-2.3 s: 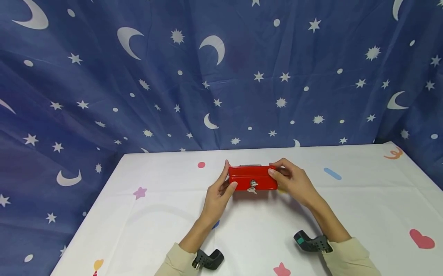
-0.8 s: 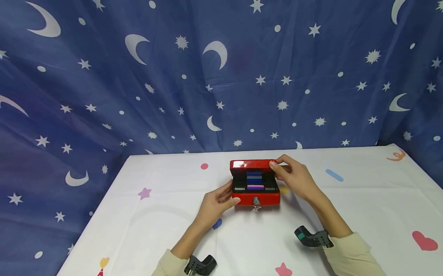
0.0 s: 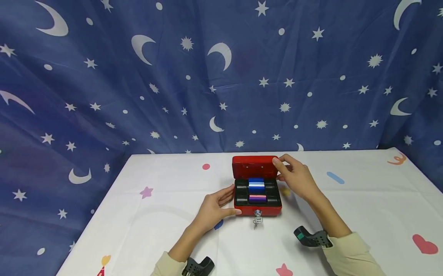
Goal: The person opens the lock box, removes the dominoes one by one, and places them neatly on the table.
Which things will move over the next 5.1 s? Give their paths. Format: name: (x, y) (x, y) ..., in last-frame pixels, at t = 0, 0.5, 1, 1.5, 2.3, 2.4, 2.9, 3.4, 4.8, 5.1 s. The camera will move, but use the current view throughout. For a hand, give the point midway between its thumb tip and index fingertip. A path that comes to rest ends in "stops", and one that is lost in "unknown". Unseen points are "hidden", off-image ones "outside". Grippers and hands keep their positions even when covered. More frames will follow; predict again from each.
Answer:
left hand: (238, 197) (238, 199) (238, 200) (235, 200) (254, 186) stops
right hand: (272, 163) (275, 162) (275, 162) (284, 168) (269, 175) (269, 176) (266, 179) stops

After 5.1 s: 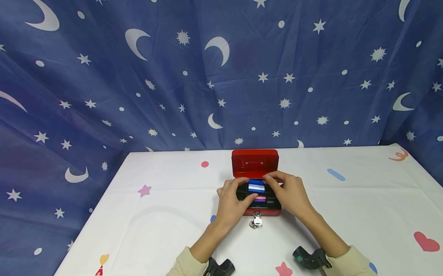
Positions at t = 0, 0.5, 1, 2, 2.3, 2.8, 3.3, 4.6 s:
left hand: (252, 187) (252, 187) (251, 188) (240, 190) (239, 193) (236, 192) (235, 190) (236, 188)
right hand: (263, 178) (261, 182) (259, 185) (259, 186) (258, 187) (257, 188) (257, 187) (259, 182)

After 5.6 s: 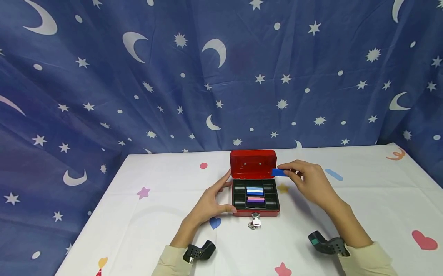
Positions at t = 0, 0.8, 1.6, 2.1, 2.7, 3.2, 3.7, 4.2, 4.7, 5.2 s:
dark blue domino: (279, 172) (294, 176) (296, 183) stops
right hand: (282, 171) (296, 175) (296, 181) (295, 183) (296, 182) (296, 182) (296, 182) (296, 182) (295, 181) (296, 174)

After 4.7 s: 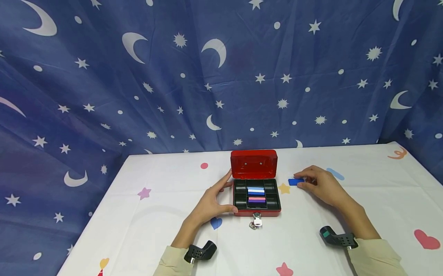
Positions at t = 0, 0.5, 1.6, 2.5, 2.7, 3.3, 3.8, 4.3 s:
right hand: (296, 181) (297, 174) (285, 175) (277, 180) (275, 181) (273, 183) (266, 187) (258, 189)

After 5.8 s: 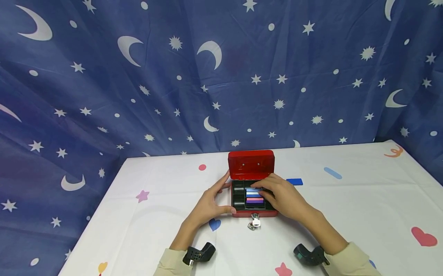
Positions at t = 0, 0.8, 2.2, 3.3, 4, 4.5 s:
light blue domino: (253, 189) (253, 188) (255, 187) (283, 172) (303, 169) (309, 176)
right hand: (255, 191) (255, 189) (257, 188) (285, 170) (304, 167) (310, 173)

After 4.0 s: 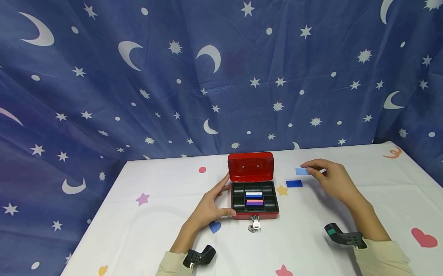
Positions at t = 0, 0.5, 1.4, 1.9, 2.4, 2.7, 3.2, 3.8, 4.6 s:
light blue domino: (302, 171) (309, 177) (310, 182) stops
right hand: (304, 168) (310, 174) (311, 180) (310, 174) (304, 172) (297, 173) (290, 175) (279, 177) (265, 187)

